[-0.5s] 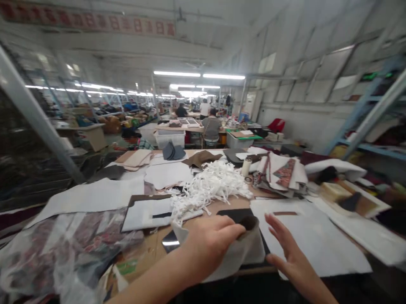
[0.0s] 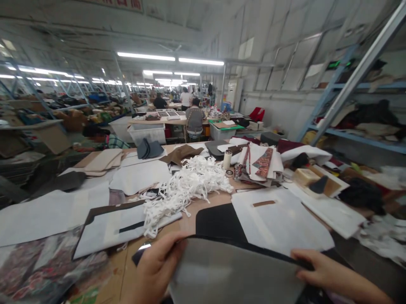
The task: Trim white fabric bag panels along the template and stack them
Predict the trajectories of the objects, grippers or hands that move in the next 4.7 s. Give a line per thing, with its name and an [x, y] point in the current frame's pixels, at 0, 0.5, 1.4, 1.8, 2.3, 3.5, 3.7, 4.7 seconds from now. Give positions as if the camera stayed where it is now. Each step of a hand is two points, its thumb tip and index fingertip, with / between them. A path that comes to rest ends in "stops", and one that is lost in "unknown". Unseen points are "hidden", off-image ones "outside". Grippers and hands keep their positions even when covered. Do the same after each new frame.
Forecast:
white fabric panel with dark edging: [235, 274] [212, 259] [208, 270] [208, 268] [208, 268] [210, 267] [212, 265] [215, 270]
left hand: [184, 247]/[188, 240] [177, 230]/[181, 223] [235, 216]/[238, 213] [234, 216]/[236, 212] [238, 217]/[240, 217] [230, 215]/[231, 214] [228, 215]/[228, 216] [210, 226]/[211, 224]
right hand: [302, 269]/[301, 261] [233, 211]/[231, 208] [240, 218]/[236, 218] [240, 219]/[235, 216] [244, 221]/[240, 218] [242, 220]/[237, 218] [240, 213]/[235, 212] [218, 224]/[212, 222]

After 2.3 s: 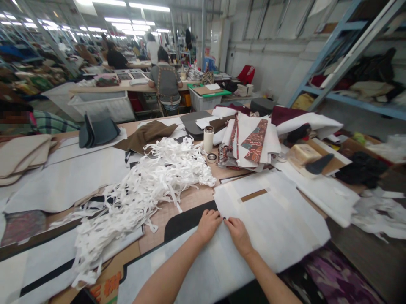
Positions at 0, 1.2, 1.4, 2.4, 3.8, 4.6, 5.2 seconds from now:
white fabric panel with dark edging: [189, 270] [191, 269] [192, 267] [192, 279] [189, 278] stops
left hand: [221, 222]/[223, 220] [211, 219]/[213, 216] [208, 219]/[208, 219] [183, 241]/[186, 235] [123, 277]/[127, 273] [122, 289]/[126, 272] [115, 295]/[123, 285]
right hand: [228, 225]/[224, 221] [226, 224]/[220, 221] [224, 214]/[217, 213] [194, 236]/[186, 234] [141, 263]/[136, 264] [133, 273]/[126, 275] [138, 262]/[130, 263]

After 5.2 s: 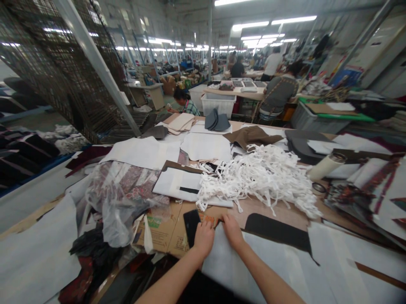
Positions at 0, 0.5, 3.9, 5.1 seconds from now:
white fabric panel with dark edging: [257, 270] [259, 271] outside hidden
white fabric panel with dark edging: hidden hidden [79, 235] outside
left hand: [212, 228]/[214, 226] [217, 227]/[219, 223] [48, 251]/[85, 236] outside
right hand: [225, 221]/[220, 217] [229, 231]/[224, 228] [82, 193]/[98, 185] outside

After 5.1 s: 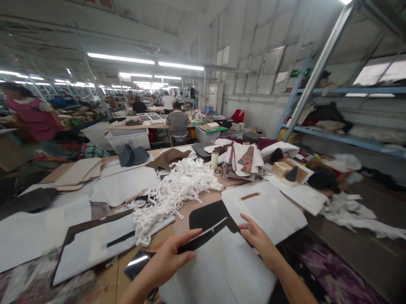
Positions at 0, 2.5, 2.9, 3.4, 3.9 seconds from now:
white fabric panel with dark edging: [219, 272] [209, 247] [209, 245] [207, 240] [207, 241]
right hand: [240, 228]/[237, 219] [230, 212]/[232, 214] [228, 212]/[225, 210] stops

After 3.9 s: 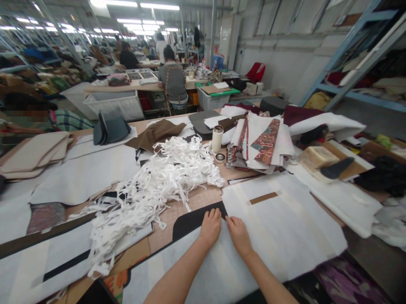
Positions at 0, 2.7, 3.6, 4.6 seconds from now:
white fabric panel with dark edging: [193, 269] [191, 276] [193, 286] [215, 292]
left hand: [219, 221]/[222, 213] [164, 253]/[168, 250] [141, 269]/[147, 262] [162, 257]/[172, 252]

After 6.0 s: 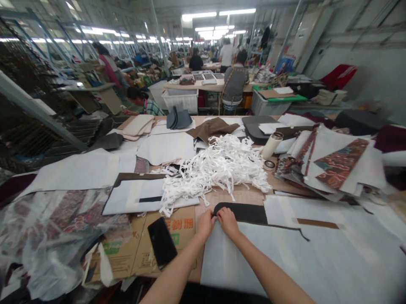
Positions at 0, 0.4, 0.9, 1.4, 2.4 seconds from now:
left hand: [213, 218]/[213, 215] [210, 224]/[212, 222] [209, 227]/[212, 221] [207, 230]/[210, 229] [208, 221]/[213, 215]

